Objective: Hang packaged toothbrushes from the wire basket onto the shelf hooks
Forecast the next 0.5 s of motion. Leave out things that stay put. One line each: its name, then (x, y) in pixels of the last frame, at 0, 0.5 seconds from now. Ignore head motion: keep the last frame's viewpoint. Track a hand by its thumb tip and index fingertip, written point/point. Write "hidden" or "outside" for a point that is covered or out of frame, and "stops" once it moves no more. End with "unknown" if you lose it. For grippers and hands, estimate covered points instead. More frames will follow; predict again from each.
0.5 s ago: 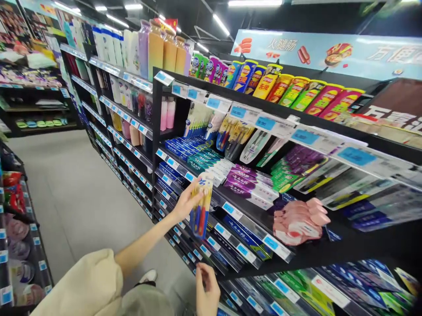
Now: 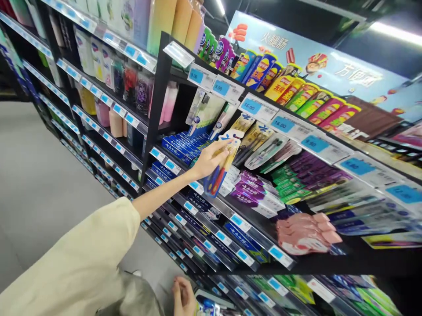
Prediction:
yellow toothbrush pack with red and blue handles: (222, 163) (231, 140)
left hand: (228, 154)/(235, 142) (243, 133)/(253, 121)

